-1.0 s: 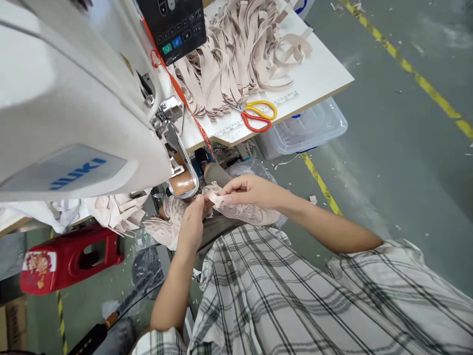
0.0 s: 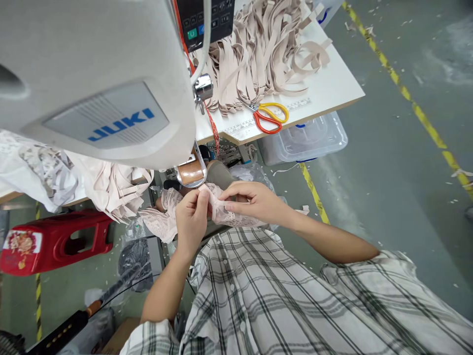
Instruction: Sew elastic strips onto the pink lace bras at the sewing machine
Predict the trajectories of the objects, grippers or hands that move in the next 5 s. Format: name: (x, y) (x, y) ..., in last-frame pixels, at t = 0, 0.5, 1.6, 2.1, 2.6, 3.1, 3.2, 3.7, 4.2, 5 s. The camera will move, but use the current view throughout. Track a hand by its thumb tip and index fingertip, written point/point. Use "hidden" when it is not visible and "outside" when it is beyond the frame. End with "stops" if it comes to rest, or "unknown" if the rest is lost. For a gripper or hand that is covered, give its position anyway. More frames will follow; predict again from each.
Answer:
pink lace bra with straps: (225, 210) (226, 212) (251, 209) (228, 206) (220, 212) (223, 210) (220, 211) (206, 226) (210, 212) (213, 216)
left hand: (206, 190)/(208, 208) (205, 192)/(208, 210) (210, 186)/(207, 191) (203, 199)/(196, 199) (205, 203)/(200, 196) (199, 199)/(195, 191) (201, 194)/(202, 191) (125, 198)/(133, 205) (57, 220)/(69, 223) (205, 212)/(202, 219)
right hand: (225, 206)/(218, 201) (224, 208)/(216, 203) (284, 186)/(283, 186) (233, 194)/(233, 191) (214, 199)/(213, 195) (216, 197)/(214, 193) (214, 199)/(212, 195) (235, 213)/(241, 218) (259, 179)/(261, 173) (208, 208)/(214, 211)

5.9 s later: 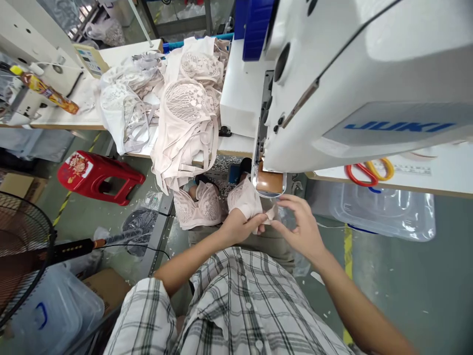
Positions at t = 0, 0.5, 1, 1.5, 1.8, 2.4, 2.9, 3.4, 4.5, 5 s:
pink lace bra with straps: (245, 201) (249, 203) (263, 204) (267, 208) (263, 206) (276, 206) (281, 203) (285, 201) (264, 191) (251, 176)
left hand: (269, 216)/(264, 227) (268, 203)/(266, 207) (283, 208)/(284, 203) (285, 217)/(284, 218) (281, 214)/(278, 214) (291, 219)/(294, 210) (294, 215)/(290, 215) (299, 213)/(293, 215) unknown
right hand: (270, 218)/(273, 208) (293, 211)/(289, 209) (285, 208)/(278, 206) (285, 219)/(284, 224) (282, 218)/(279, 219) (299, 221)/(303, 219) (298, 221)/(294, 220) (300, 214)/(294, 219) (302, 192)/(305, 198) (298, 178)/(311, 186)

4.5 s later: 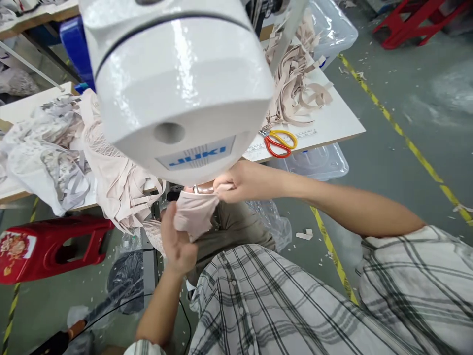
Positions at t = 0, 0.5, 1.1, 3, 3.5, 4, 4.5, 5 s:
pink lace bra with straps: (196, 212) (187, 198) (189, 199) hidden hidden (182, 207) (191, 200) (255, 211)
right hand: (224, 199)/(228, 204) (221, 187)/(231, 190) (221, 180)/(218, 183) unknown

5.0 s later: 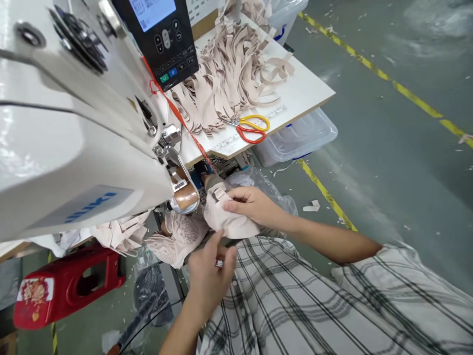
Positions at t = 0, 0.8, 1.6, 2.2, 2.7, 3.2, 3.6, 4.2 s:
pink lace bra with straps: (228, 215) (217, 227) (205, 229) (196, 226) (188, 233) (189, 234) (185, 236) (184, 235)
red and yellow scissors: (249, 128) (249, 128) (249, 128) (238, 133) (262, 164) (221, 230) (234, 230) (214, 233)
left hand: (234, 248)/(227, 223) (211, 230)/(212, 239) (197, 225)/(203, 238) (190, 221)/(191, 238) (181, 227)/(186, 241) (187, 228)/(192, 240) (178, 228)/(189, 234) (182, 228)/(186, 241)
right hand: (219, 207)/(220, 211) (212, 220)/(208, 225) (202, 223)/(196, 219) (243, 138)/(236, 131) (262, 172)/(257, 158) (228, 232)/(217, 222) (241, 234)/(225, 221) (221, 235)/(208, 225)

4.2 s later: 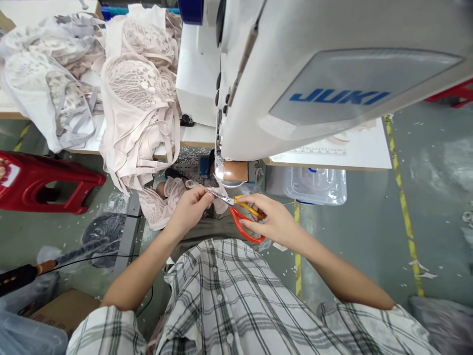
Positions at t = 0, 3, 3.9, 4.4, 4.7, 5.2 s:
pink lace bra with straps: (212, 199) (209, 177) (214, 175) (217, 173) (216, 173) (213, 173)
red and yellow scissors: (244, 213) hidden (315, 136) stops
left hand: (215, 192)/(210, 205) (231, 191)/(231, 166) (232, 190)/(232, 163) (234, 191)/(235, 165) (234, 190)/(233, 164) (234, 188)/(230, 163)

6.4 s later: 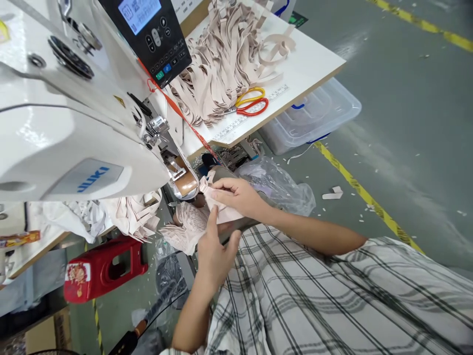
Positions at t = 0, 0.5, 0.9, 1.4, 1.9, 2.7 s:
pink lace bra with straps: (222, 204) (218, 224) (216, 240) (228, 220) (227, 194) (197, 263)
left hand: (230, 231)/(215, 209) (215, 239)/(218, 241) (214, 255)/(222, 264) (236, 238)/(204, 229) (206, 222)/(201, 214) unknown
right hand: (210, 195)/(209, 197) (226, 230)/(229, 231) (230, 244)/(236, 247) (222, 215)/(224, 215) unknown

